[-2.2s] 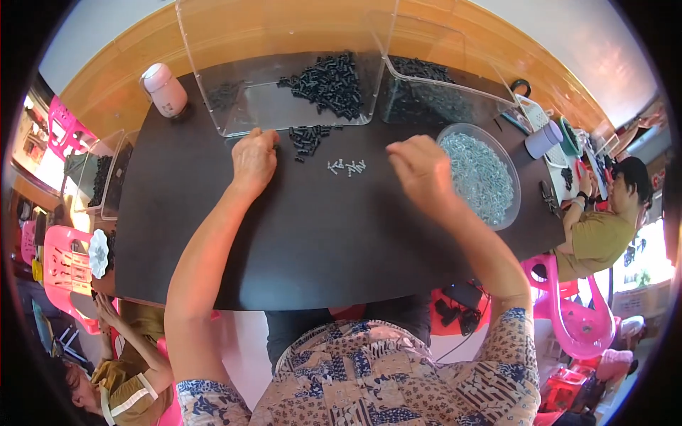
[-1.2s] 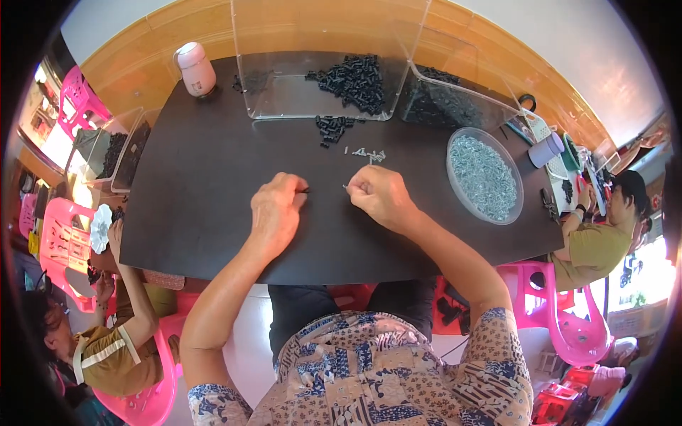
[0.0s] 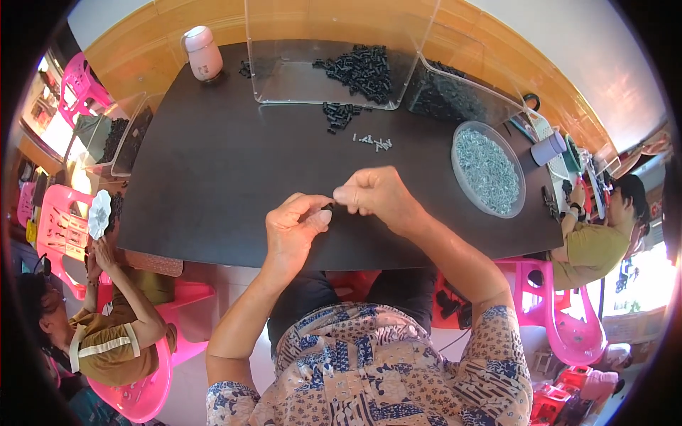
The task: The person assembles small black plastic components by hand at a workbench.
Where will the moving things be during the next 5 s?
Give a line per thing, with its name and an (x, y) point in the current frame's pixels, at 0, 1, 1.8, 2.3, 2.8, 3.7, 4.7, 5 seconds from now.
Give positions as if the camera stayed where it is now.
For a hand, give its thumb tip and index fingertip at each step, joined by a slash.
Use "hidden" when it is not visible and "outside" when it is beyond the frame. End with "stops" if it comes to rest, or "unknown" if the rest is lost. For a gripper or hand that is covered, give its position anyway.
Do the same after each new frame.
small black plastic part: (328, 207) (326, 216) (345, 230) (347, 234) (349, 228) (350, 237) hidden hidden
small black plastic cap: hidden (335, 193) (346, 224) (347, 230) hidden hidden hidden hidden
left hand: (331, 215)/(330, 204) (325, 220)/(328, 210) (341, 231)/(343, 222) (346, 232)/(349, 228) (342, 228)/(346, 226) (345, 240)/(354, 234) (336, 129)/(324, 106) (331, 142)/(333, 120)
right hand: (340, 191)/(344, 197) (342, 192)/(336, 184) (356, 220)/(351, 213) (355, 227)/(350, 220) (350, 240)/(356, 207) (356, 240)/(357, 229) (469, 63)/(472, 64) (460, 67)/(471, 72)

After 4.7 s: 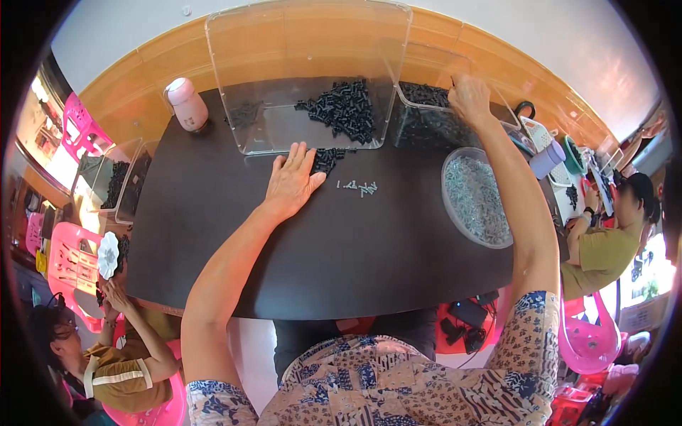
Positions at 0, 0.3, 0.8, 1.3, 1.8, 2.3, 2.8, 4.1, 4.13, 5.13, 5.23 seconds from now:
small black plastic part: hidden hidden (315, 189) (317, 194) (333, 240) (335, 255) (338, 256) (330, 260) stops
left hand: (322, 174)/(310, 149) (318, 188)/(318, 164) (305, 199)/(313, 180) (312, 200)/(315, 192) (330, 243)/(331, 236) (332, 258)/(335, 253) (336, 260)/(338, 255) (329, 265)/(330, 255) stops
right hand: (454, 84)/(457, 84) (445, 90)/(457, 93) (399, 182)/(395, 174) (365, 210)/(362, 203) (347, 243)/(344, 233) (374, 219)/(373, 212) (361, 194)/(370, 194) (354, 167)/(355, 163) (354, 162)/(355, 158) (346, 163)/(346, 162) (343, 161)/(342, 159)

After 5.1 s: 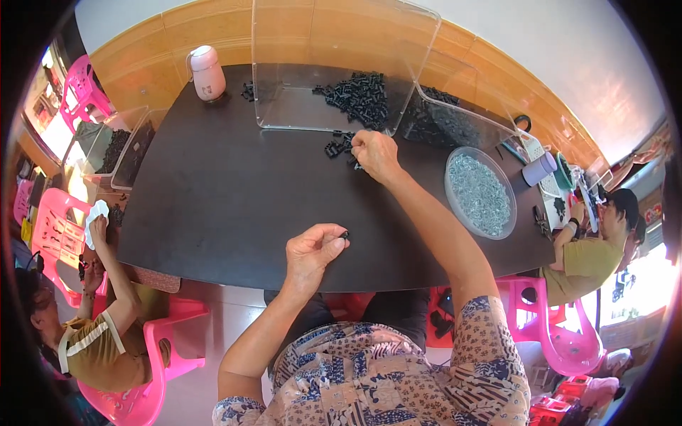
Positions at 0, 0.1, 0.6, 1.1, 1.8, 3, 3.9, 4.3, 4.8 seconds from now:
small black plastic part: (344, 235) (345, 235) (346, 236) (348, 237) (351, 250) (349, 254) (352, 257) stops
small black plastic cap: hidden hidden hidden (355, 232) (356, 244) (351, 250) (356, 249) (355, 254) hidden
left hand: (345, 241)/(344, 231) (345, 240)/(343, 231) (344, 242)/(345, 232) (349, 242)/(347, 232) (351, 256)/(349, 246) (344, 253)/(347, 251) (341, 251)/(351, 249) (348, 265)/(355, 258) (345, 262)/(351, 254)
right hand: (356, 149)/(356, 149) (354, 147)/(353, 145) (358, 151)/(360, 148) (364, 234)/(361, 226) (365, 248)/(363, 242) (360, 252)/(352, 246) (362, 258)/(358, 238) (362, 263)/(356, 245) (361, 261)/(358, 249)

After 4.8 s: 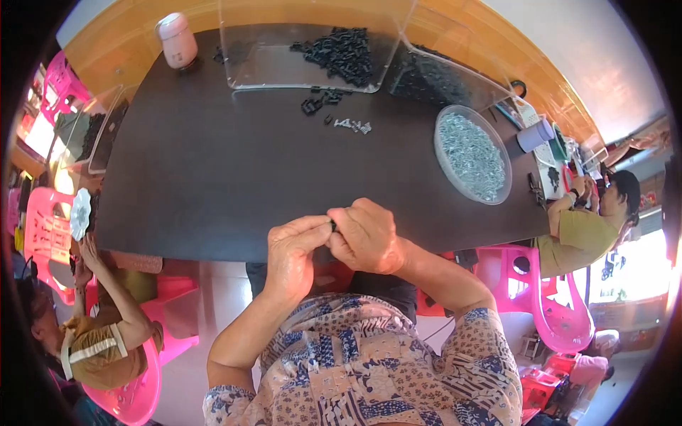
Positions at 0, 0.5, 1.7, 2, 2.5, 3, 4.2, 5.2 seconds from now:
small black plastic part: (334, 226) (431, 79) hidden hidden hidden hidden hidden hidden
small black plastic part: hidden hidden (312, 151) (318, 176) (324, 192) (322, 190) (317, 198) (316, 187)
left hand: (325, 228)/(332, 219) (284, 166)/(288, 156) (306, 157)/(303, 141) (316, 185)/(314, 163) (320, 200)/(322, 187) (317, 198)/(319, 187) (320, 200)/(318, 193) (315, 189)/(316, 184)
right hand: (343, 226)/(337, 213) (429, 88)/(431, 71) (342, 153)/(339, 144) (327, 178)/(324, 175) (335, 194)/(331, 186) (357, 133)/(361, 130) (322, 186)/(334, 196) (344, 111)/(346, 108)

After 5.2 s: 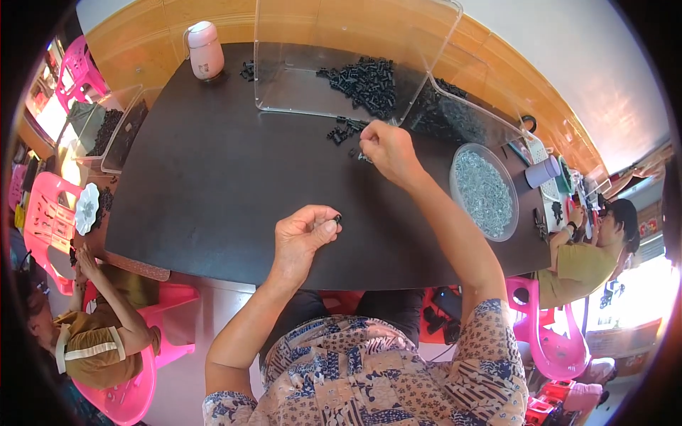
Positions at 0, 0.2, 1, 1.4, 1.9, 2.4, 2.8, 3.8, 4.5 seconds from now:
small black plastic part: (337, 218) (335, 219) (342, 237) (341, 242) (340, 242) (340, 237) (341, 245) (348, 246) (349, 254)
small black plastic cap: hidden (351, 190) (347, 236) (344, 240) (343, 240) (345, 232) (346, 234) (349, 240) hidden
left hand: (337, 221)/(337, 216) (334, 221)/(334, 216) (340, 243)/(340, 234) (338, 248)/(337, 240) (336, 246)/(336, 239) (338, 244)/(339, 235) (340, 246)/(343, 241) (339, 247)/(342, 246) (340, 251)/(343, 250)
right hand: (365, 144)/(366, 141) (360, 195)/(361, 188) (357, 232)/(356, 227) (352, 235)/(351, 233) (349, 236)/(348, 231) (350, 237)/(349, 226) (350, 241)/(348, 239) (355, 249)/(352, 234) (355, 254)/(355, 249)

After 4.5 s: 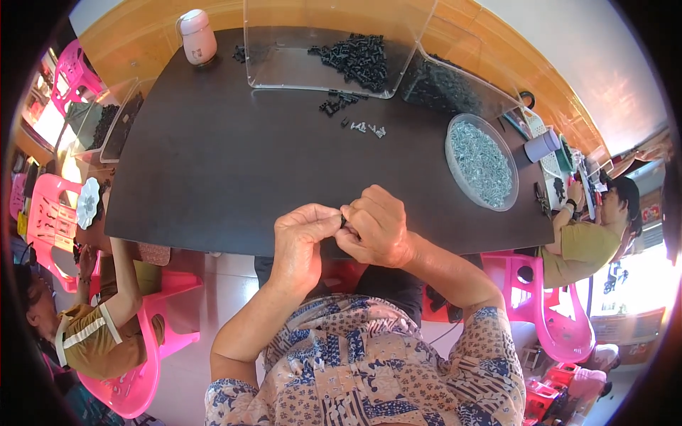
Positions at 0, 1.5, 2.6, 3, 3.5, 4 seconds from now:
small silver screw: hidden hidden hidden hidden (358, 165) (342, 186)
left hand: (334, 218)/(337, 216) (305, 117)/(313, 111) (311, 155)/(317, 148) (310, 163)/(314, 156) (326, 185)/(326, 178) (326, 196)/(329, 183)
right hand: (350, 221)/(349, 214) (414, 107)/(412, 100) (377, 142)/(380, 139) (375, 138)/(379, 137) (366, 165)/(367, 160) (350, 188)/(350, 179)

